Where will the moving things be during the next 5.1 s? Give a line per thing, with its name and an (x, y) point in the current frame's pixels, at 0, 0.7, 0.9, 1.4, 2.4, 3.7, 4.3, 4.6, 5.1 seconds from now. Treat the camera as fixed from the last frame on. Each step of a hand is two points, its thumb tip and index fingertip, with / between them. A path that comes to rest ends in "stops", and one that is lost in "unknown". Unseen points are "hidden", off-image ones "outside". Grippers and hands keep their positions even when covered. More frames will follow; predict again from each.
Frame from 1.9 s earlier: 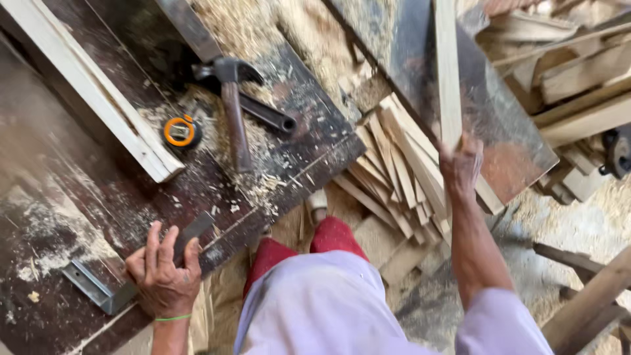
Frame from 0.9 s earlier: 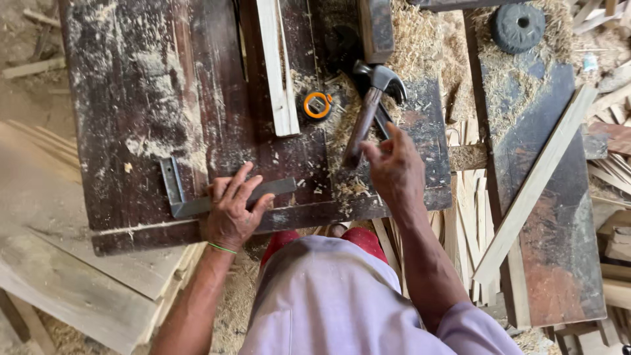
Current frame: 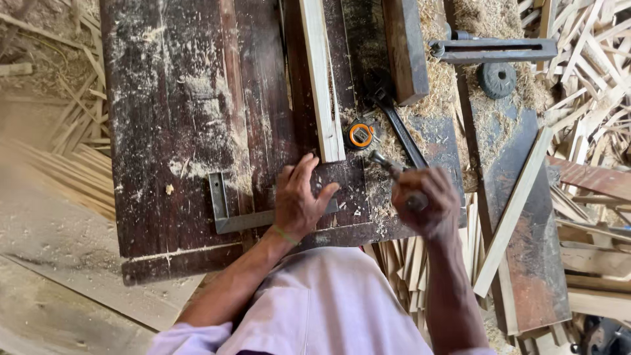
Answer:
claw hammer with dark handle: (399, 175) (346, 121) (342, 114) (345, 110) (355, 124) (360, 116) (359, 106) (349, 102) (357, 92)
left hand: (338, 187)/(312, 158) (352, 156)/(317, 129) (352, 156)/(318, 128) (350, 143)/(318, 120) (347, 163)/(343, 94) (350, 150)/(349, 105) (348, 147)/(343, 102) (355, 147)/(344, 95) (352, 147)/(345, 97)
right hand: (397, 179)/(400, 187) (358, 130)/(362, 136) (372, 103)/(365, 118) (388, 71)/(372, 105) (380, 80)/(371, 109) (397, 99)/(399, 71) (457, 133)/(438, 78) (392, 40)/(393, 18) outside

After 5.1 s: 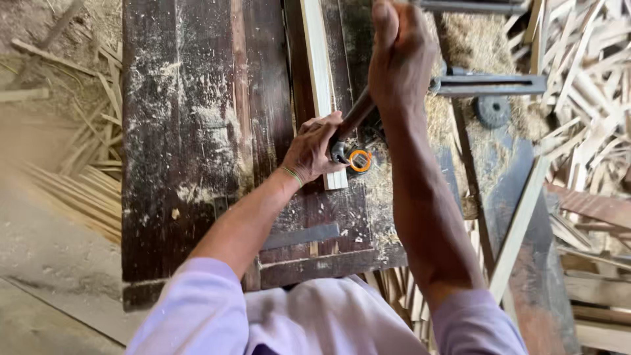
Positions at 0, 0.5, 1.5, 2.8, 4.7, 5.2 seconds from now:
claw hammer with dark handle: (355, 116) (349, 117) (339, 119) (341, 112) (339, 113) (347, 122)
left hand: (350, 169)/(344, 121) (355, 183)/(346, 131) (346, 159)/(344, 129) (350, 141)/(336, 134) (343, 135)/(325, 132) (340, 136)/(324, 134)

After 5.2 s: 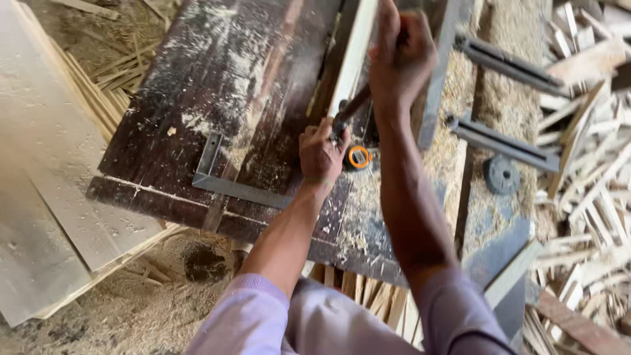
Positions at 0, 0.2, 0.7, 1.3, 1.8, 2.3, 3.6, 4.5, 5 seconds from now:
claw hammer with dark handle: (355, 104) (357, 101) (362, 95) (387, 230) (360, 255) (365, 233) (365, 156) (387, 113) (380, 109)
small thin nail: hidden hidden hidden hidden (312, 123) (336, 105) (329, 113) (346, 107) (345, 110)
left hand: (347, 128)/(334, 121) (346, 141)/(330, 120) (346, 136)/(336, 131) (276, 180)/(281, 179) (311, 126)/(311, 125) (336, 99)/(335, 96) (317, 107)/(318, 107) (344, 110)/(342, 108) (345, 112)/(340, 111)

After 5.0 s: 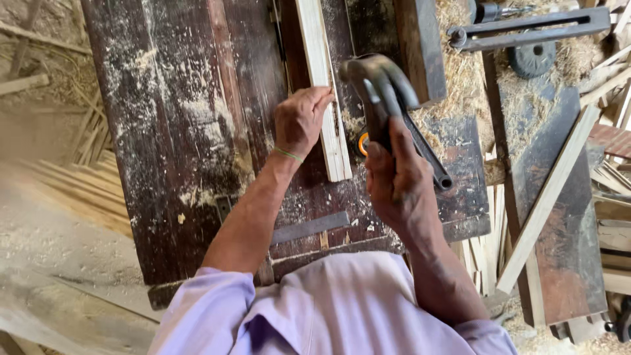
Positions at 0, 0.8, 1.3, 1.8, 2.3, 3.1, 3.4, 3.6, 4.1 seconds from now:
claw hammer with dark handle: (380, 106) (392, 89) (392, 138) (390, 191) (399, 174) stops
metal try square: (283, 235) (283, 235) (283, 235) (244, 250) (170, 119) (196, 42) (198, 47) (199, 50) (195, 32)
left hand: (332, 92)/(326, 93) (334, 92)/(329, 93) (326, 130)/(308, 105) (305, 237)/(292, 237) (256, 127)/(239, 108) (285, 64)/(278, 23) (292, 99)/(284, 62) (291, 98)/(285, 62) (289, 82)/outside
right hand: (377, 146)/(386, 110) (393, 146)/(394, 108) (393, 166)/(391, 149) (379, 197)/(396, 179) (320, 171)/(339, 123) (324, 174)/(345, 130) stops

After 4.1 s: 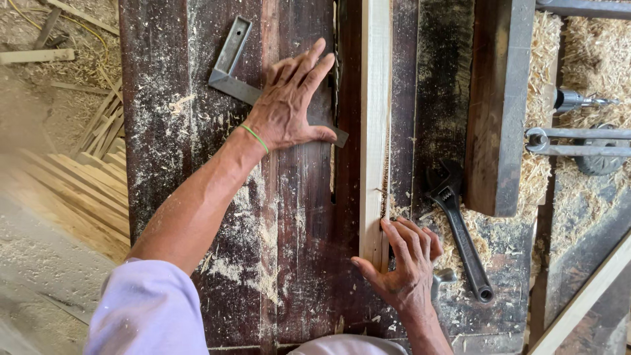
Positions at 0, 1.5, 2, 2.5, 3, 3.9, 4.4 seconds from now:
metal try square: (243, 91) (243, 92) (239, 94) (239, 117) (242, 114) (225, 129) (240, 106)
left hand: (334, 148)/(327, 58) (336, 133)/(333, 75) (334, 145)/(338, 63) (335, 181)/(338, 119) (344, 172)/(337, 116) (301, 155)/(280, 137) (324, 111)/(317, 96)

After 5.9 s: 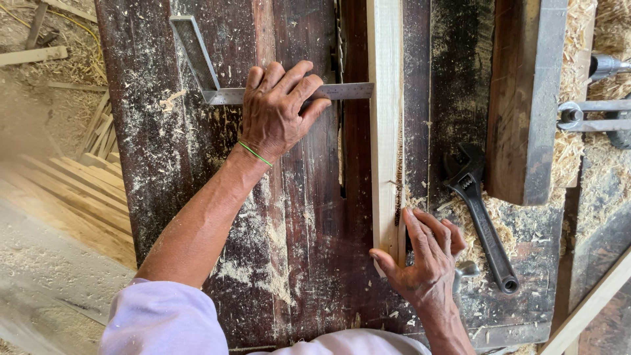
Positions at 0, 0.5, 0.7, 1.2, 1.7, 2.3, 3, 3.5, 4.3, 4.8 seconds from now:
claw hammer with dark handle: (461, 276) (461, 276) (461, 276) (461, 276) (449, 272) outside (448, 202) (481, 193) (484, 320) (508, 336)
metal try square: (235, 96) (237, 103) (239, 189) (260, 210) (260, 210) (260, 210) (260, 210) (260, 210) (265, 209) (444, 338)
left hand: (327, 103)/(316, 83) (326, 104)/(311, 87) (320, 154)/(298, 130) (385, 194)/(366, 175) (389, 197)/(372, 176) (384, 200)/(375, 179) (387, 198)/(377, 177) (386, 195)/(378, 175) (264, 201)/(240, 197) (420, 322)/(394, 298)
right hand: (370, 254)/(409, 212) (373, 248)/(408, 212) (374, 246)/(408, 211) (376, 241)/(408, 200) (447, 283)/(457, 272) (530, 339)/(505, 307) (447, 236)/(447, 226) (475, 227)/(467, 235) (471, 334)/(492, 333) outside

